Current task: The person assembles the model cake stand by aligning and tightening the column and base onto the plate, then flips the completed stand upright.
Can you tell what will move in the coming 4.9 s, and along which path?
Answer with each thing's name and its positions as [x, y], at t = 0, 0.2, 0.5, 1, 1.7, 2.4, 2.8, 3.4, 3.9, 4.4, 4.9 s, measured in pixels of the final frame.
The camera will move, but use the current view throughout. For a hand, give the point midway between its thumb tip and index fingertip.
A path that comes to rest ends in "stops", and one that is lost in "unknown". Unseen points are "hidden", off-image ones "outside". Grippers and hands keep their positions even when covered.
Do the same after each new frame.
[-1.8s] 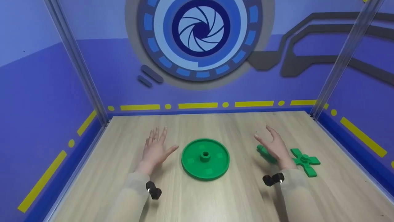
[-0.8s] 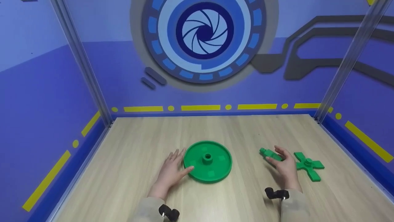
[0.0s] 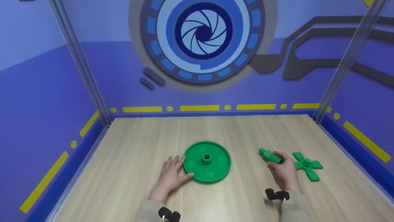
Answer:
green threaded column: [271, 156] [270, 156] [264, 154] [249, 149] [232, 149] [212, 146] [209, 147] [208, 149] stops
right hand: [273, 159] [273, 159] [267, 156] [252, 152] [238, 148] [216, 144] [212, 147] stops

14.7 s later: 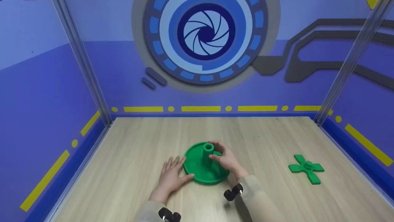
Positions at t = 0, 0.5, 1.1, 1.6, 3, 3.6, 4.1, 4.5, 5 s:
green cross-shaped base: [307, 167] [307, 167] [307, 167] [307, 167] [307, 167] [307, 167] [308, 168] [309, 167] [289, 155]
right hand: [211, 150] [211, 151] [209, 152] [209, 152] [270, 142] [310, 153] [313, 171] [310, 177] [295, 161]

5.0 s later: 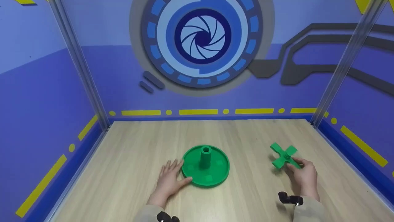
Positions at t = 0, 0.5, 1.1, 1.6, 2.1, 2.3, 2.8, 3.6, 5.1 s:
green cross-shaped base: [285, 157] [258, 146] [238, 142] [223, 140] [213, 140] [209, 142] [207, 146] stops
right hand: [292, 163] [267, 150] [250, 146] [236, 142] [225, 140] [223, 142] [220, 145] [218, 151] [218, 154]

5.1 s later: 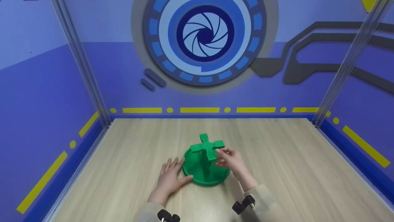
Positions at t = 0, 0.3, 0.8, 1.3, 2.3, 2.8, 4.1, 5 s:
right hand: [219, 153] [227, 150] [224, 142] [224, 146] [218, 154] [214, 156] [230, 149] [223, 147]

